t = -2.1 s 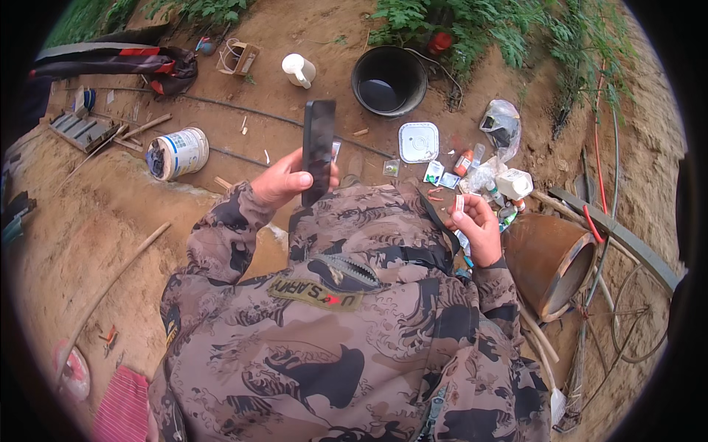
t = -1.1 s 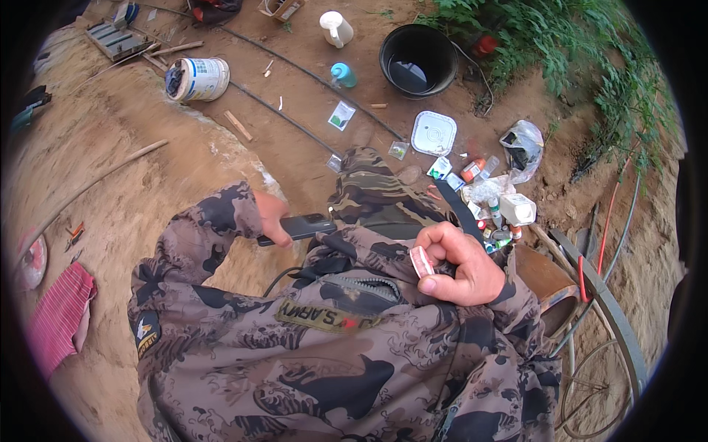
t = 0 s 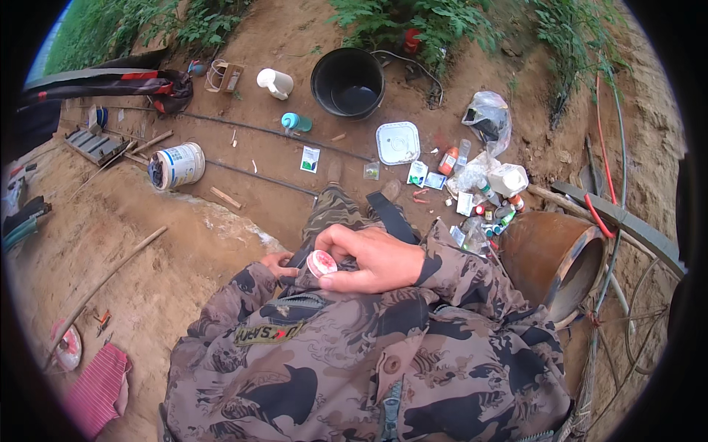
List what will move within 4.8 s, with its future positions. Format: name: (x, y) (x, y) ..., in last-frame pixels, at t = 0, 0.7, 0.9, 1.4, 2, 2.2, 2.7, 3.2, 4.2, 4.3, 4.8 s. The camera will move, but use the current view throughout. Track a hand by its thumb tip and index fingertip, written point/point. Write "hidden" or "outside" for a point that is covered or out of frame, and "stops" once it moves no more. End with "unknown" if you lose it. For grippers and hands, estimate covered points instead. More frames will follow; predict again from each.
small white and red bottle cap: (322, 263) (307, 244) (278, 240) (242, 128) (211, 71) (212, 74) (210, 84) (145, 77) (107, 89) (104, 81) (97, 82)
clear tube with metal needle: (216, 75) (216, 75) (216, 75) (216, 75) (216, 75) (216, 75) (216, 75) (147, 71) (110, 102) (107, 101) (100, 107)
left hand: (297, 273)/(299, 258) (296, 260)/(302, 244) (293, 247)/(292, 232) (213, 219)/(212, 213) (190, 172)/(193, 171) (191, 194)/(196, 194) (198, 208)/(205, 212) (154, 110)/(168, 111) (97, 114)/(105, 111) stops
right hand: (326, 286)/(324, 247) (309, 267)/(306, 230) (285, 259)/(283, 225) (238, 134)/(242, 130) (209, 71)/(213, 72) (209, 73)/(215, 76) (207, 85)/(213, 86) (143, 73)/(148, 80) (102, 93)/(111, 86) (101, 87)/(108, 77) (100, 86)/(95, 77)

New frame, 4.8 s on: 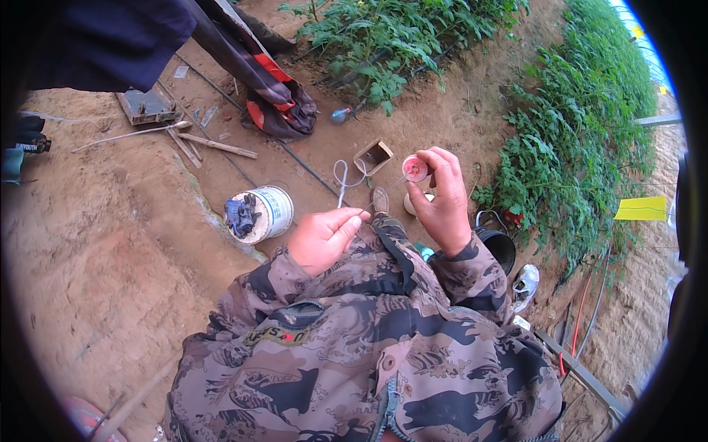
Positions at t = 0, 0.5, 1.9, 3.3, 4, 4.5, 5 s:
small white and red bottle cap: (415, 168) (395, 202) (391, 239) (353, 272) (386, 282) (424, 310) hidden
clear tube with metal needle: (343, 181) (362, 192) (379, 207) (407, 229) (429, 249) (466, 257) (431, 249)
left hand: (357, 223)/(366, 218) (365, 229)/(368, 220) (390, 232)/(401, 226) (381, 250)/(382, 254) (411, 257)/(409, 266) (434, 275)/(432, 279) (398, 278)/(398, 283)
right hand: (414, 181)/(423, 154) (407, 208)/(400, 193) (427, 207)/(418, 209) (438, 233)/(428, 238) (462, 286)/(451, 289) (522, 285)/(520, 287) (512, 241)/(514, 241)

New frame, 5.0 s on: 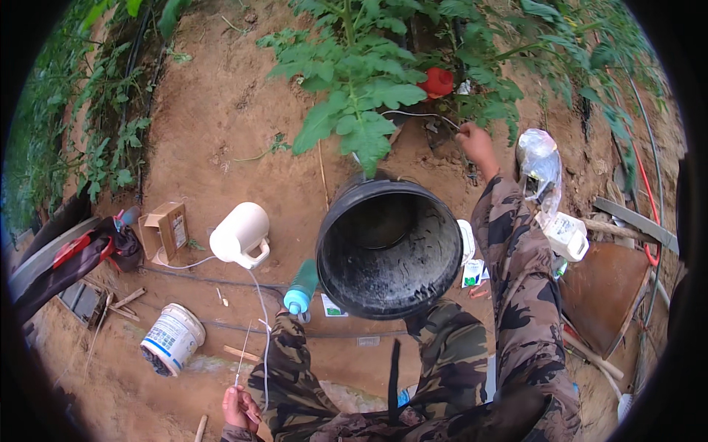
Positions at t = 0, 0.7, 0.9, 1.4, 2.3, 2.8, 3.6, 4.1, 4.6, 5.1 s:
small white and red bottle cap: hidden hidden hidden (259, 396) outside (152, 414) (171, 342) (175, 331) (189, 307) (198, 274)
clear tube with metal needle: (263, 309) (284, 289) (283, 290) (251, 295) (138, 394) (120, 361) (158, 300) (161, 284) (168, 278) (173, 275)
red plastic bottle: (437, 83) (437, 83) (439, 103) (492, 124) outside (143, 367) (188, 242) stops
left hand: (228, 388)/(240, 388) (231, 367)/(240, 367) (233, 362)/(243, 362) (244, 367)/(254, 366) (149, 422)/(158, 422) (133, 388)/(140, 391) (166, 317)/(172, 320) (171, 306)/(176, 309) (179, 280)/(187, 285) (187, 266)/(196, 258)
right hand: (458, 135)/(462, 130) (443, 87)/(446, 75) (445, 93)/(449, 85) (527, 127)/(533, 113) outside (156, 374)/(148, 359) (199, 246)/(203, 234) (204, 259)/(204, 241) (206, 260)/(203, 242) (213, 263)/(213, 249)

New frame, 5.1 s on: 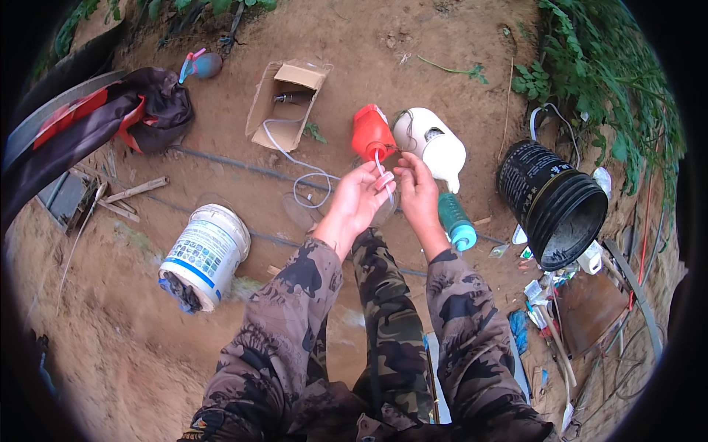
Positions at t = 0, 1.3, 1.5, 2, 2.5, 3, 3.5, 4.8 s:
small white and red bottle cap: (386, 186) (394, 156) (395, 155) (399, 148) (398, 151) (398, 154) (394, 154) (407, 143)
clear tube with metal needle: (319, 177) (300, 184) (300, 183) (302, 181) (305, 181) (307, 181) (308, 182) (317, 177)
red plastic bottle: (373, 133) (355, 136) (356, 138) (359, 136) (359, 136) (362, 136) (363, 136) (372, 135)
left hand: (373, 170)/(380, 161) (360, 166)/(381, 156) (356, 165)/(374, 154) (358, 162)/(373, 150) (361, 161)/(375, 150) (364, 158)/(377, 150) (369, 156)/(378, 149) (356, 154)/(363, 147)
right hand: (402, 174)/(405, 156) (383, 166)/(389, 139) (393, 162)/(391, 139) (390, 157)/(411, 150) (386, 150)/(414, 154) (384, 160)/(409, 152) (387, 158)/(412, 153) (395, 150)/(424, 151)

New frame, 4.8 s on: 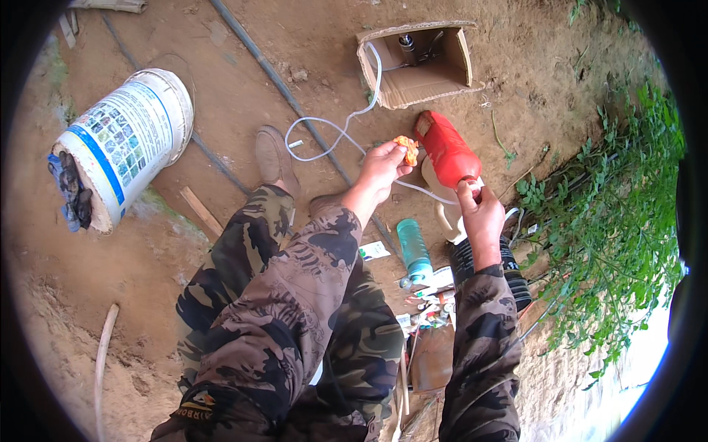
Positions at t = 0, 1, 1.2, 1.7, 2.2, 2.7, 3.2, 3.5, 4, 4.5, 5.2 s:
small white and red bottle cap: (471, 186) (456, 183) (458, 184) (485, 206) (487, 225) (480, 234) (502, 319) (476, 438) hidden hidden hidden
clear tube with metal needle: (341, 133) (344, 139) (352, 141) (384, 175) (374, 199) (359, 217) (396, 337) outside hidden hidden hidden
red plastic bottle: (447, 149) (445, 151) (451, 155) (486, 181) (490, 203) (485, 215) (518, 308) (488, 434) hidden hidden hidden
olive green cord: hidden (468, 197) (471, 199) (497, 271) (495, 325) (489, 373) (483, 432) outside hidden hidden hidden
small crumpled orange scrap: (407, 149) (381, 129) stops
left hand: (404, 145)/(412, 144) (431, 213)/(433, 183) (417, 223)/(422, 195) (392, 298)/(394, 281) (477, 373)/(482, 349) outside outside unknown
right hand: (462, 184)/(474, 200) (471, 202)/(469, 190) (474, 211)/(475, 210) (512, 257)/(504, 241) (513, 295)/(509, 271) (490, 301)/(491, 274) (496, 363)/(489, 354) (477, 441)/(478, 426) unknown

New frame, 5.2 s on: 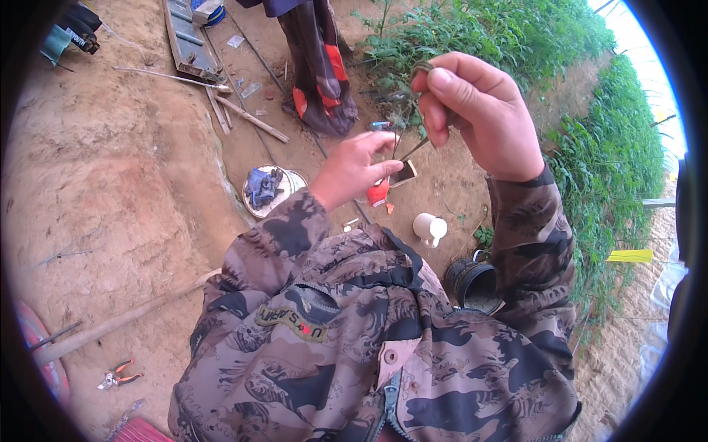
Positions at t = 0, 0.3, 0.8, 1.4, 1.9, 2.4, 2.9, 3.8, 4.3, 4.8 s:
small white and red bottle cap: (377, 184) (376, 185) (375, 189) (382, 191) (384, 191) (378, 183) (392, 180) (383, 196) (366, 194) hidden
clear tube with metal needle: (407, 184) (407, 187) (407, 194) (414, 191) (418, 191) (408, 192) (415, 190) (401, 189) (395, 200) (382, 209)
red plastic bottle: (378, 192) (380, 198) (379, 195) (388, 197) (388, 199) (379, 192) (389, 189) (378, 200) (360, 199) (356, 187)
olive green cord: (426, 116) (450, 117) (445, 111) (443, 94) (430, 105) (427, 106) (417, 88) (413, 111) (375, 130) (349, 76)
left hand: (396, 163)/(394, 140) (407, 164)/(403, 154) (385, 163)/(384, 161) (386, 147)/(389, 151) (397, 150)/(400, 153) (388, 156)/(389, 159) (352, 138)/(357, 140) (397, 117)/(402, 122) (392, 65)/(418, 67) outside
right hand: (440, 70)/(419, 83) (480, 66)/(449, 65) (492, 77)/(478, 82) (495, 82)/(479, 84) (408, 143)/(397, 136) (410, 144)/(406, 149) (487, 111)/(476, 118) (438, 104)/(423, 109) (396, 129)/(391, 119) (352, 174)/(345, 166)

